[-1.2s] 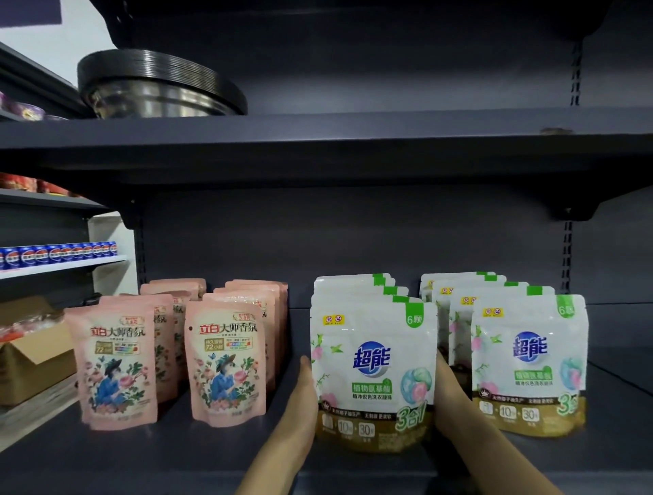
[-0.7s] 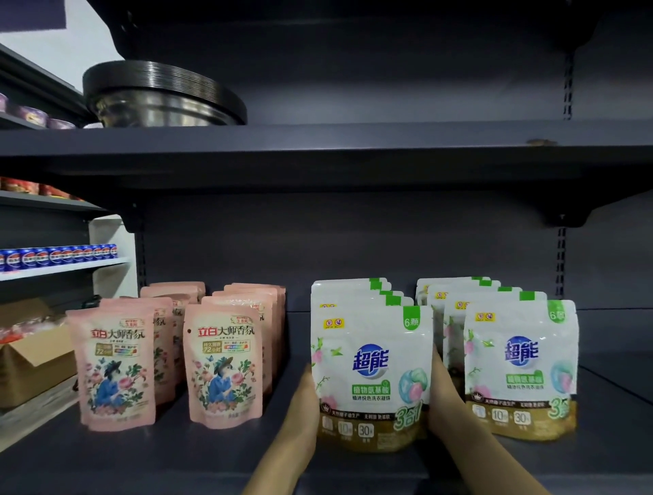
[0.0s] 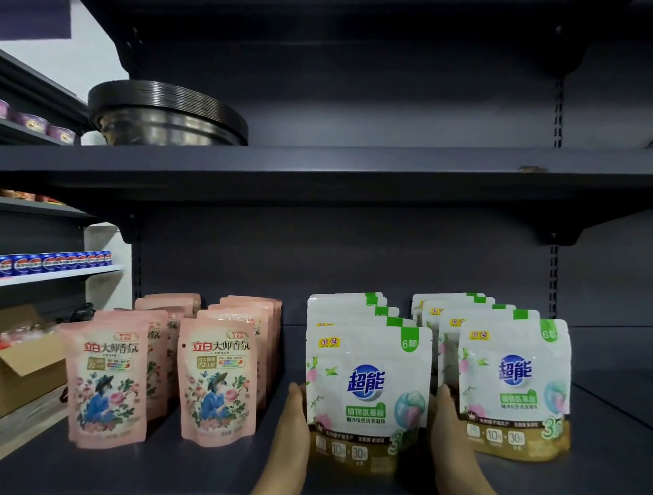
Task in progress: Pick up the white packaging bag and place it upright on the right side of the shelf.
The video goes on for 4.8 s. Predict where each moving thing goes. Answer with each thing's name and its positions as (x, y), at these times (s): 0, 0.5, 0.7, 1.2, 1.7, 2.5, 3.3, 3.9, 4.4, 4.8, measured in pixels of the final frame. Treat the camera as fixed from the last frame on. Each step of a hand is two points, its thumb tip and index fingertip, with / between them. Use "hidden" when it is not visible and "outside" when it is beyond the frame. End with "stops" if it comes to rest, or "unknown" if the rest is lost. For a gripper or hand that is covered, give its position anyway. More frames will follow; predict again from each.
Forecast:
pink floral detergent pouch: (217, 382) (217, 382) (217, 382) (217, 382) (217, 382) (217, 382) (217, 382) (217, 382) (230, 382) (229, 385)
left hand: (295, 374)/(329, 383) (316, 385)/(353, 388) (307, 384)/(338, 389) (282, 360)/(321, 368) (289, 354)/(329, 365) (287, 351)/(305, 354) (146, 319)/(166, 311) (160, 362)/(176, 369) unknown
right hand: (435, 381)/(401, 394) (423, 385)/(393, 401) (431, 380)/(395, 387) (413, 364)/(388, 373) (403, 360)/(388, 373) (422, 348)/(389, 354) (290, 318)/(279, 300) (270, 364)/(248, 376) (265, 365)/(236, 372) (247, 367)/(227, 379)

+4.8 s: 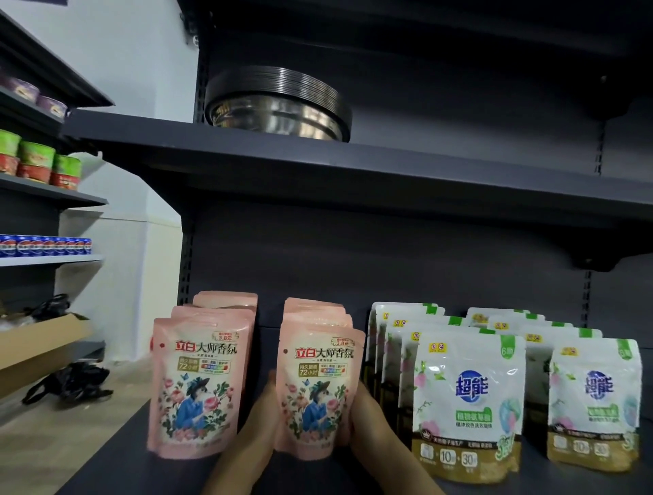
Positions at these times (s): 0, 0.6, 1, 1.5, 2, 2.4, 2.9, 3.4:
right hand: (334, 372)/(312, 384) (378, 306)/(361, 312) (337, 296)/(329, 274) (262, 255)/(245, 247) (247, 352)/(213, 362) (247, 366)/(210, 372) (231, 378)/(201, 383) (240, 374)/(204, 386)

